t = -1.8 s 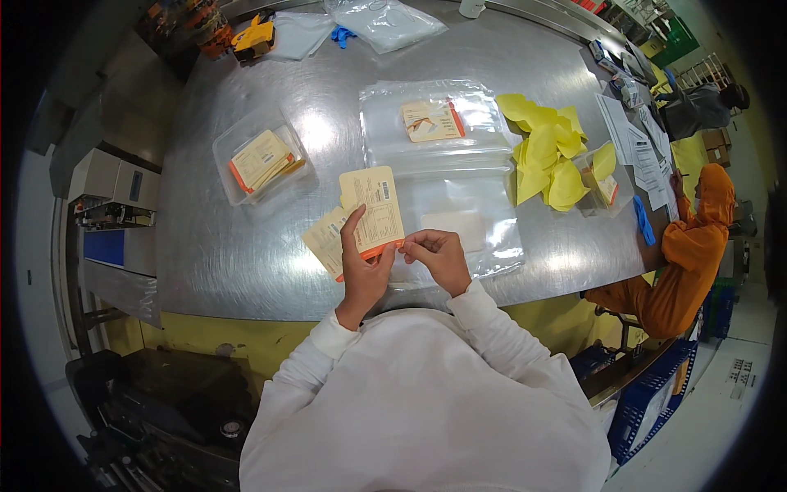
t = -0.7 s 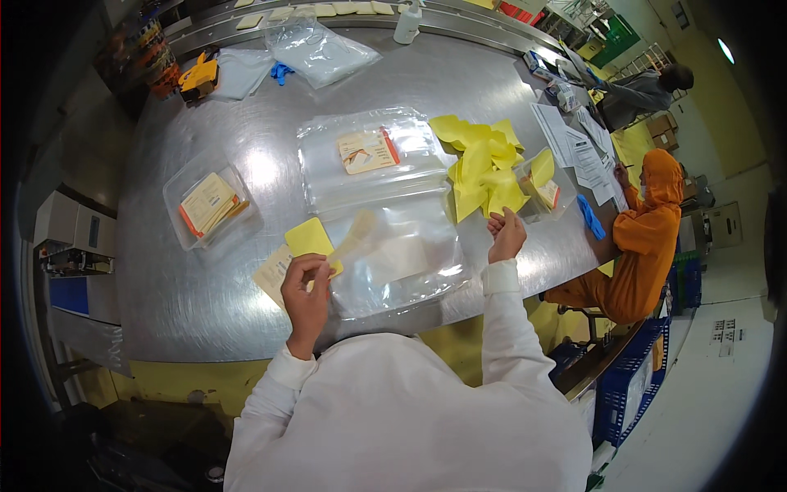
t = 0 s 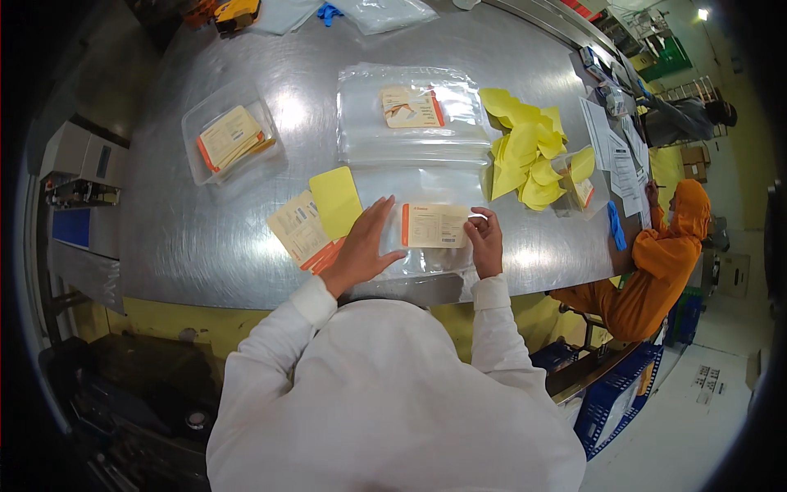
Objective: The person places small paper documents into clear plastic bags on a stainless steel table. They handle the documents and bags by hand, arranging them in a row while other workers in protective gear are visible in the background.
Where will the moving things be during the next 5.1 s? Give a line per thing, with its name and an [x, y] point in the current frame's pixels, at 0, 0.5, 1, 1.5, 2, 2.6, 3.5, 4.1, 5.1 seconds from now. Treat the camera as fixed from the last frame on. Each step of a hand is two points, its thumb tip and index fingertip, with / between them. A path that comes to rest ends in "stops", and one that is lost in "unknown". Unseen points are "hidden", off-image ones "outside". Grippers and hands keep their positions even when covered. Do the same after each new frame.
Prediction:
cream label with orange stripe: [336, 202] [336, 202] [336, 202] [336, 202] [336, 202] [336, 202] [336, 202] [336, 202] [318, 199]
clear plastic bag: [424, 228] [424, 228] [424, 228] [424, 228] [424, 228] [424, 228] [419, 228] [412, 109] [410, 108]
yellow backing sheet: [336, 202] [336, 202] [336, 202] [336, 202] [336, 202] [336, 202] [336, 202] [336, 202] [318, 199]
right hand: [467, 225]/[473, 211] [458, 221]/[464, 210] [459, 220]/[465, 211] [463, 218]/[469, 210] [458, 219]/[464, 212] [456, 217]/[467, 211] [471, 245]/[472, 227] [507, 228]/[501, 221] [373, 206]/[372, 201]

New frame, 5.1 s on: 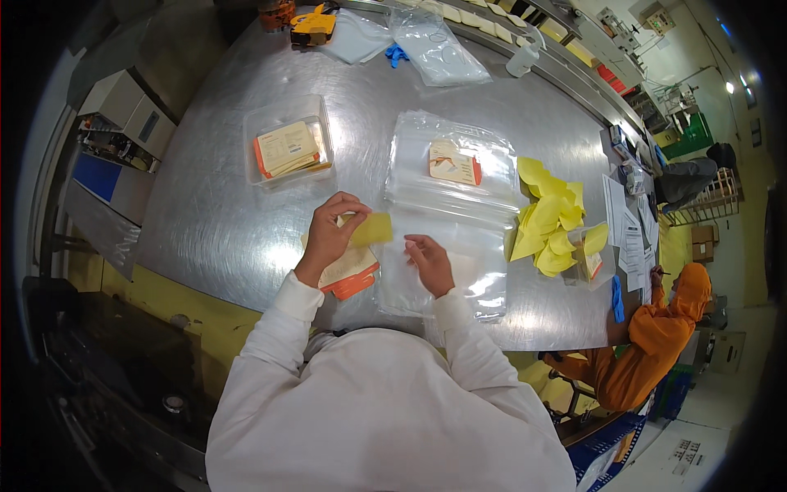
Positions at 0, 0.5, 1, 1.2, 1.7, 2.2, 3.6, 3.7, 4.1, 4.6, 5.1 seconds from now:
cream label with orange stripe: [368, 229] [419, 234] [401, 235] [385, 251] [375, 242] [392, 259] [383, 229] [387, 228] [396, 224] [410, 262] [414, 239]
yellow backing sheet: [368, 229] hidden hidden hidden hidden hidden hidden hidden hidden hidden [541, 228]
left hand: [364, 222]/[368, 212] [400, 253]/[402, 225] [391, 241]/[389, 230] [404, 256]/[403, 244] [404, 255]/[402, 246] [411, 265]/[406, 254] [405, 256]/[392, 236] [404, 257]/[377, 224] [398, 249]/[337, 207] [412, 260]/[411, 258] [384, 237]/[383, 236]
right hand: [407, 246]/[405, 241] [434, 244]/[430, 238] [437, 252]/[432, 251] [423, 254]/[419, 255] [415, 260]/[409, 258] [419, 265]/[417, 265] [410, 265]/[407, 264] [410, 264]/[408, 263] [409, 262]/[406, 263] [411, 264]/[409, 263] [543, 260]/[537, 258]

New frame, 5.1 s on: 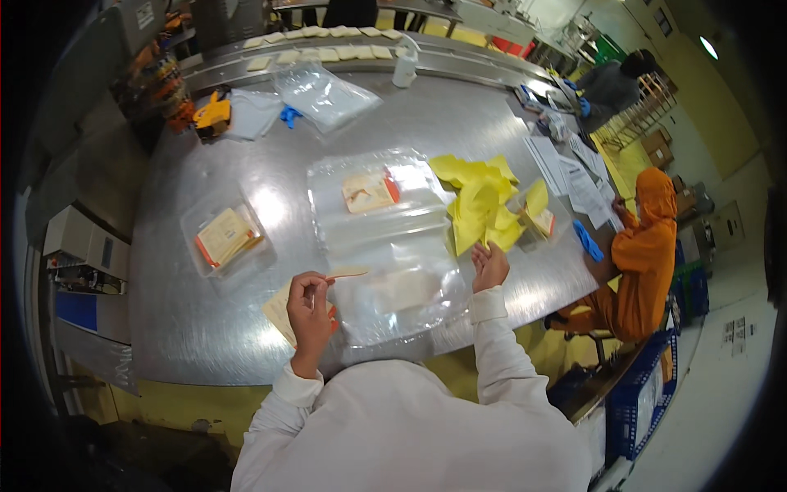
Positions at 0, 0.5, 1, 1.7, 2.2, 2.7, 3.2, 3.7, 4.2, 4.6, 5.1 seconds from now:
cream label with orange stripe: [347, 273] [400, 303] [410, 289] [410, 290] [410, 287] [410, 290] [398, 291] [403, 292] [402, 292] hidden hidden
clear plastic bag: [400, 289] [400, 289] [400, 289] [400, 289] [400, 289] [400, 289] [400, 289] [400, 289] [399, 294] [378, 199] [373, 187]
left hand: [325, 282]/[323, 281] [365, 321]/[371, 312] [388, 312]/[368, 268] [388, 318]/[369, 270] [388, 319]/[369, 270] [390, 317]/[372, 271] [386, 311]/[377, 278] [381, 315]/[374, 279] [362, 310]/[364, 299] [326, 190]/[323, 187] [297, 299]/[276, 277]
right hand: [491, 242]/[484, 243] [431, 283]/[426, 287] [438, 284]/[439, 283] [436, 285]/[436, 284] [435, 283]/[435, 283] [435, 285]/[435, 285] [417, 296]/[422, 273] [442, 319]/[443, 306] [446, 295]/[443, 297] [477, 272]/[464, 267] [409, 263]/[406, 246]

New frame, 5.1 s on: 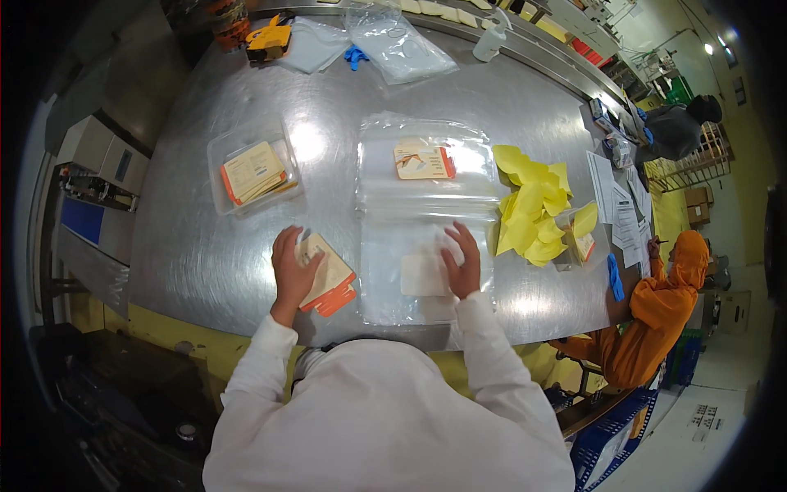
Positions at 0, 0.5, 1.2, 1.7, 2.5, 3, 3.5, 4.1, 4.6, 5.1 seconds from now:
cream label with orange stripe: [323, 272] [309, 279] [333, 253] [341, 256] [364, 261] [372, 245] [417, 268] [436, 284] [433, 275] [433, 273]
yellow backing sheet: hidden hidden hidden hidden hidden hidden [474, 255] [516, 215] stops
left hand: [318, 255]/[300, 228] [305, 273]/[294, 254] [363, 268]/[339, 248] [366, 273]/[345, 257] [370, 277]/[352, 253] [380, 277]/[375, 267] [370, 269]/[370, 268] [401, 308]/[402, 278] [404, 303]/[401, 248] [404, 304]/[401, 249]
right hand: [446, 249]/[448, 231] [361, 265]/[358, 247] [379, 274]/[373, 275] [376, 274]/[371, 275] [374, 281]/[375, 280] [382, 278]/[381, 278] [501, 252]/[496, 257] [464, 288]/[462, 288] [461, 273]/[460, 272] [461, 268]/[461, 268]

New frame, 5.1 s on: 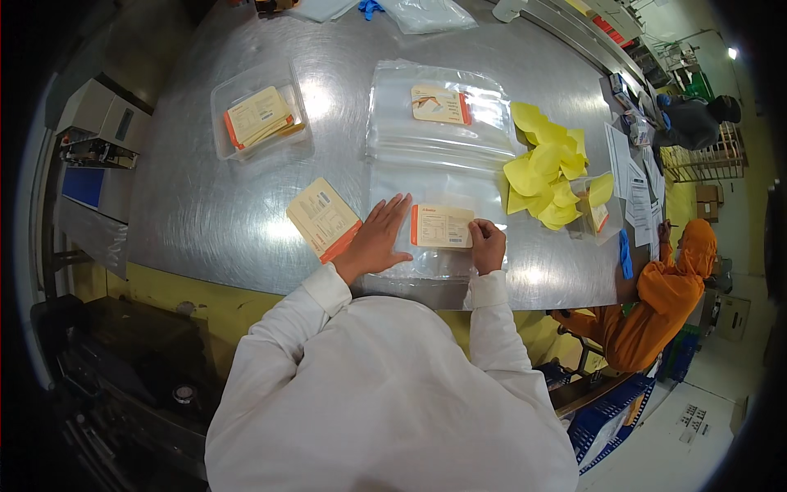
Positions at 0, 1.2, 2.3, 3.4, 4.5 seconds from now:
cream label with orange stripe: [323, 218] [323, 218] [323, 218] [336, 207] [371, 204]
clear plastic bag: [435, 225] [435, 228] [442, 107] stops
yellow backing sheet: [531, 172] [531, 172] [543, 191] stops
left hand: [411, 257]/[409, 198] [392, 262]/[411, 236] [349, 97]/[346, 90] [316, 201]/[301, 185] [321, 207]/[306, 192]
right hand: [471, 224]/[471, 224] [477, 254]/[484, 232] [507, 219]/[522, 201] [383, 226]/[381, 225] [403, 221]/[399, 225]

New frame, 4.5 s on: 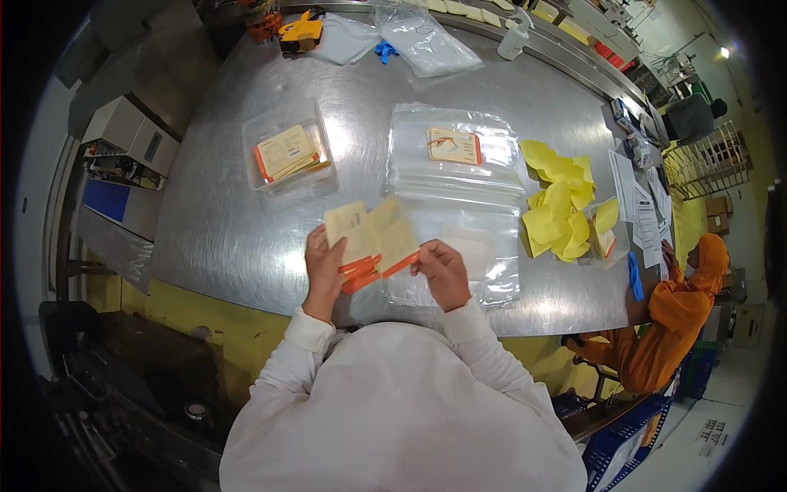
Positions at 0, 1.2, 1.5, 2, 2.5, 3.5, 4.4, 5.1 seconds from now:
cream label with orange stripe: [392, 236] [384, 223] [385, 224] [397, 225] [416, 253] [487, 244] [463, 260] [462, 258]
yellow backing sheet: hidden hidden hidden hidden [435, 250] [543, 228] stops
left hand: [345, 240]/[330, 225] [403, 253]/[400, 245] [404, 251]/[400, 243] [407, 257]/[396, 239] [394, 250]/[392, 248] [431, 278]/[431, 228] unknown
right hand: [421, 252]/[417, 255] [412, 256]/[410, 257] [413, 258]/[412, 257] [414, 262]/[413, 261] [454, 249]/[455, 253] [509, 262]/[516, 259] [489, 268]/[499, 267] [489, 266]/[496, 265]

